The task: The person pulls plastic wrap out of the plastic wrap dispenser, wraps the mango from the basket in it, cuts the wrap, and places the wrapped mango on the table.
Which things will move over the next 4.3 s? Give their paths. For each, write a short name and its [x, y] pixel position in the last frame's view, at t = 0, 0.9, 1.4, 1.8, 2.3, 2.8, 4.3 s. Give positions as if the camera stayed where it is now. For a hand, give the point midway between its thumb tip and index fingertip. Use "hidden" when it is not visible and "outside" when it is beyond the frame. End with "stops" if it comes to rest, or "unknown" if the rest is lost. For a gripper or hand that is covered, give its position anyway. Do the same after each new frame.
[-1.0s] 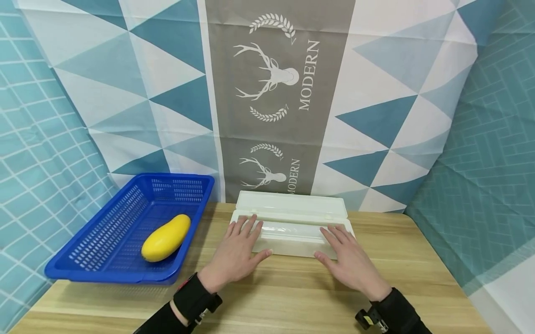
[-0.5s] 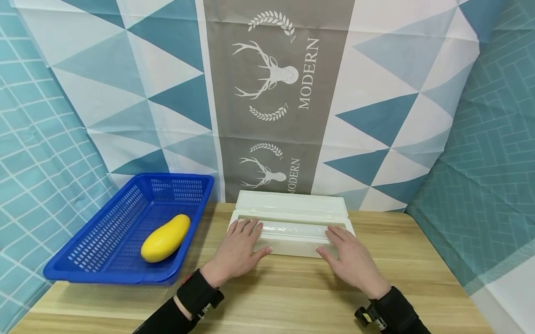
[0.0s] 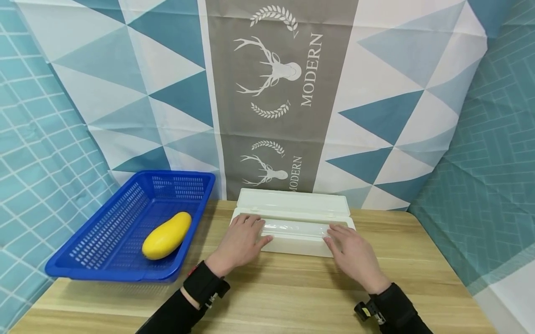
left hand: [263, 231] [260, 223] [257, 222] [256, 220] [253, 219] [251, 218] [247, 211]
right hand: [323, 236] [323, 233] [322, 231] [322, 229] [324, 228] [326, 226] [330, 221]

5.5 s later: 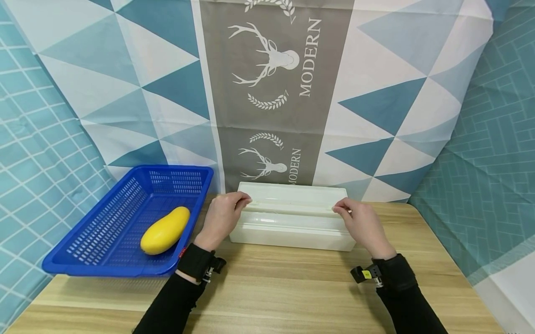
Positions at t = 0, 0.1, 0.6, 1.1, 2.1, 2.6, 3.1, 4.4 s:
left hand: [244, 202] [244, 201] [245, 199] [244, 197] [242, 195] [242, 193] [241, 192] [239, 189]
right hand: [332, 211] [332, 211] [333, 210] [334, 208] [336, 207] [338, 206] [339, 206] [342, 203]

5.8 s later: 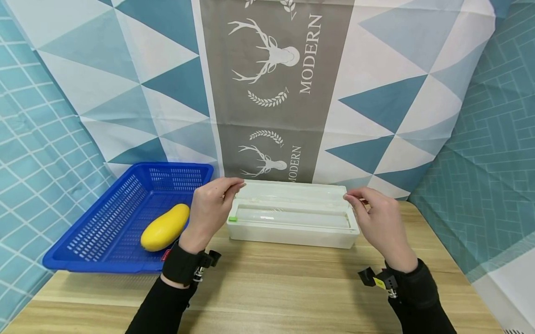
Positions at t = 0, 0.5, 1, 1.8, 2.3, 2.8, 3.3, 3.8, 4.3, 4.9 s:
right hand: [344, 199] [345, 199] [346, 198] [347, 196] [348, 196] [350, 196] [352, 195] stops

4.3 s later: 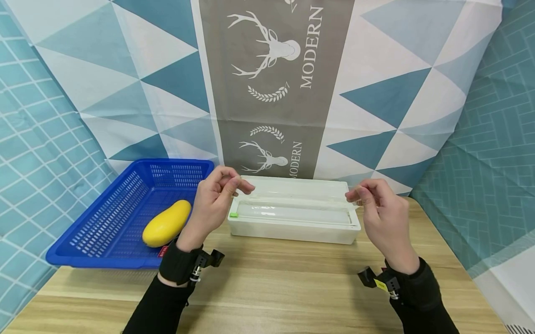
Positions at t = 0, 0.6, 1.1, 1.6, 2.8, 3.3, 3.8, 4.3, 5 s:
left hand: [234, 181] [233, 181] [232, 181] [231, 180] [229, 182] [227, 182] [228, 184] [226, 193] [220, 198]
right hand: [354, 191] [357, 191] [358, 192] [360, 192] [365, 193] [366, 193] [368, 196] [370, 202] [373, 204]

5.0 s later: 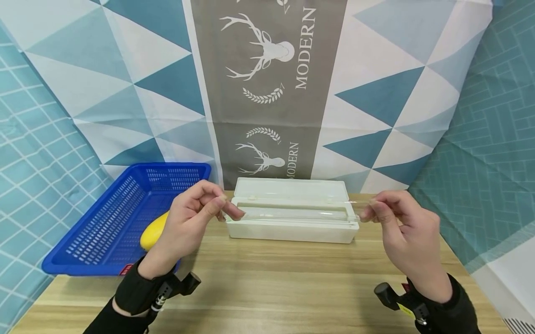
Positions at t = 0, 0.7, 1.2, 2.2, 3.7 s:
clear plastic wrap: [297, 209] [299, 211] [300, 214] [301, 238] [292, 276]
left hand: [216, 203] [215, 204] [215, 207] [210, 238] [223, 297]
right hand: [369, 205] [375, 205] [382, 207] [386, 242] [350, 306]

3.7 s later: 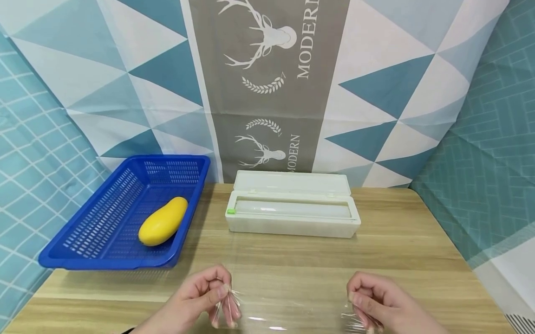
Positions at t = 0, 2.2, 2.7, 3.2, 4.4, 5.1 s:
clear plastic wrap: [292, 275] [293, 283] [293, 283] stops
right hand: [352, 306] outside outside outside outside outside

